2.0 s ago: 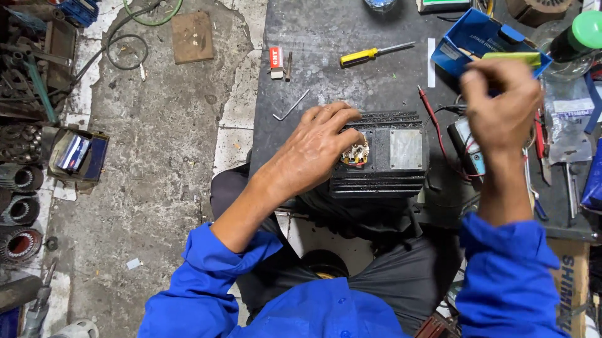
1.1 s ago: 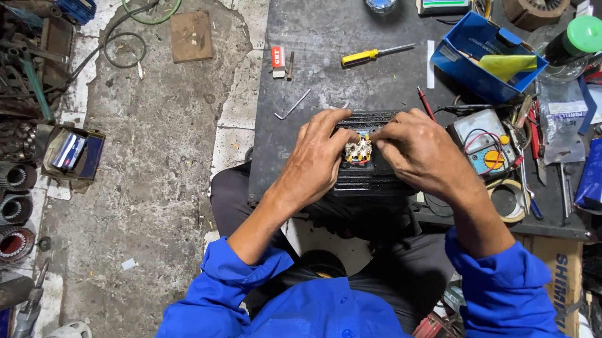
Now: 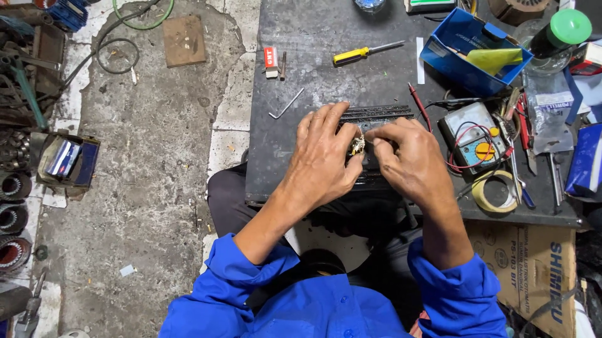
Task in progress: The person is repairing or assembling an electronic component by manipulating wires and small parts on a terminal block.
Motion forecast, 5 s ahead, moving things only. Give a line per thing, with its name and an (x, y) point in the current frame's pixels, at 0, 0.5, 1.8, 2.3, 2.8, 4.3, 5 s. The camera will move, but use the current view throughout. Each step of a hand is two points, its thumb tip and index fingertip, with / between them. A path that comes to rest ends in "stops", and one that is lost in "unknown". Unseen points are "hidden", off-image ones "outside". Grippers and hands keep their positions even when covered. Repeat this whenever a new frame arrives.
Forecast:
left hand: (358, 159)/(355, 140) (361, 156)/(356, 139) (360, 159)/(357, 138) (358, 158)/(357, 136) (360, 159)/(358, 137) (372, 162)/(376, 115) (359, 161)/(346, 128)
right hand: (379, 139)/(366, 139) (377, 145)/(364, 141) (369, 137)/(367, 135) (370, 133)/(371, 134) (367, 133)/(369, 132) (423, 95)/(440, 83) (370, 132)/(367, 107)

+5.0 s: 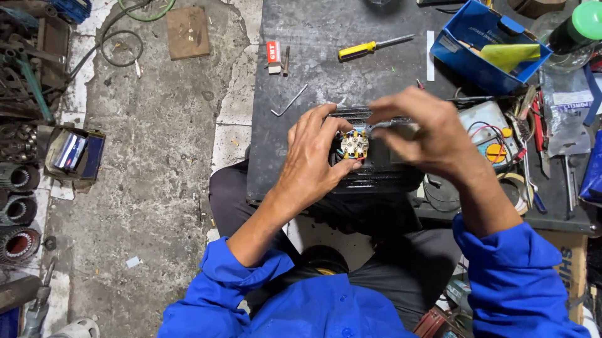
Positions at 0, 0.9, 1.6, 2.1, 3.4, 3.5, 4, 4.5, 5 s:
left hand: (362, 165)/(348, 130) (359, 165)/(336, 123) (354, 164)/(341, 125) (353, 166)/(341, 133) (359, 164)/(345, 123) (358, 165)/(345, 124) (361, 164)/(343, 128) (359, 164)/(346, 123) (359, 163)/(346, 121)
right hand: (374, 135)/(370, 109) (351, 145)/(352, 135) (362, 143)/(340, 124) (370, 143)/(333, 126) (522, 35)/(514, 21) (522, 28)/(514, 16) (378, 142)/(371, 140) (372, 146)/(367, 146) (367, 148)/(373, 155)

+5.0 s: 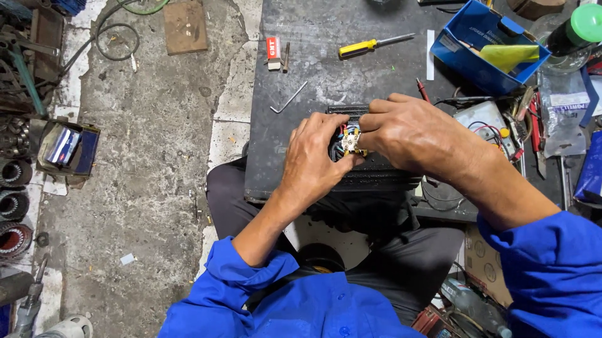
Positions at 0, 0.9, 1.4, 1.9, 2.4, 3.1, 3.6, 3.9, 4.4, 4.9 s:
left hand: (361, 161)/(348, 118) (361, 159)/(346, 116) (363, 157)/(346, 115) (353, 155)/(345, 115) (350, 167)/(336, 110) (348, 158)/(343, 157) (347, 157)/(341, 156) (347, 157)/(341, 152) (349, 155)/(345, 153) (351, 158)/(345, 155)
right hand: (369, 146)/(375, 153) (400, 115)/(394, 115) (509, 29)/(516, 11) (364, 146)/(358, 145) (374, 140)/(381, 140) (364, 153)/(368, 156) stops

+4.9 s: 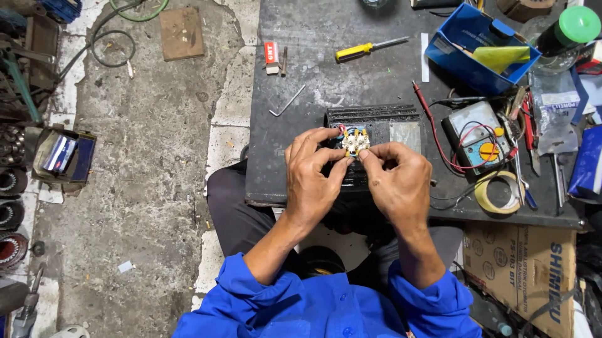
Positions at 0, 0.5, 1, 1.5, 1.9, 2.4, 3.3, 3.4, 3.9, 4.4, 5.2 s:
right hand: (364, 152)/(367, 157) (366, 154)/(365, 159) (363, 151)/(366, 158) (362, 149)/(366, 158) (364, 152)/(365, 157) (368, 151)/(366, 156) (361, 162)/(364, 162) (359, 166)/(362, 166) (357, 166)/(356, 165) (360, 164)/(361, 155) (367, 168)/(367, 155)

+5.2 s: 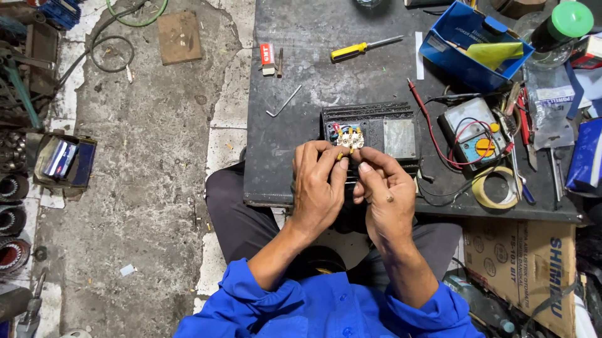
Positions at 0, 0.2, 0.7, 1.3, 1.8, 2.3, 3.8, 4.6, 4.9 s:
left hand: (342, 159)/(347, 152) (341, 159)/(347, 152) (340, 156)/(345, 152) (344, 155)/(349, 143) (337, 154)/(347, 147) (329, 148)/(341, 125) (337, 126)/(339, 124) (343, 128)/(350, 127) (351, 127)/(346, 126)
right hand: (362, 165)/(362, 153) (358, 164)/(363, 150) (355, 152)/(353, 152) (352, 154)/(353, 156) (350, 156)/(350, 153) (383, 125)/(364, 122) (360, 120)/(356, 121) (369, 127)/(360, 128) (362, 133)/(356, 133)

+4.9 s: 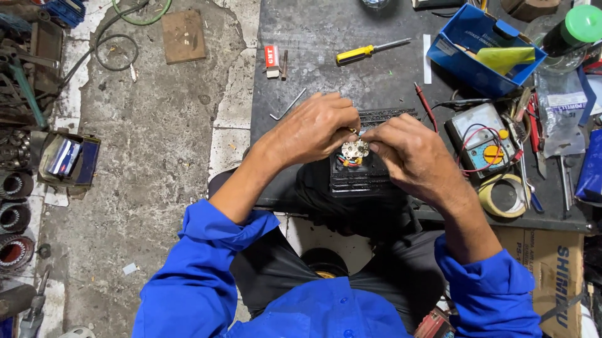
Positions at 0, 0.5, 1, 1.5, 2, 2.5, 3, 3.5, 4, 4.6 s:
left hand: (357, 135)/(352, 133) (358, 134)/(355, 133) (353, 134)/(353, 132) (353, 135)/(351, 132) (356, 134)/(351, 135) (362, 138)/(353, 138) (358, 137)/(357, 137) (348, 139)/(362, 125) (360, 132)/(374, 128) (363, 134)/(363, 138)
right hand: (369, 142)/(362, 141) (367, 142)/(362, 142) (368, 143)/(361, 141) (376, 142)/(362, 141) (381, 141)/(369, 135) (376, 144)/(366, 141) (375, 142)/(364, 139) (390, 141)/(379, 136) (385, 147)/(377, 144) (382, 147)/(374, 143)

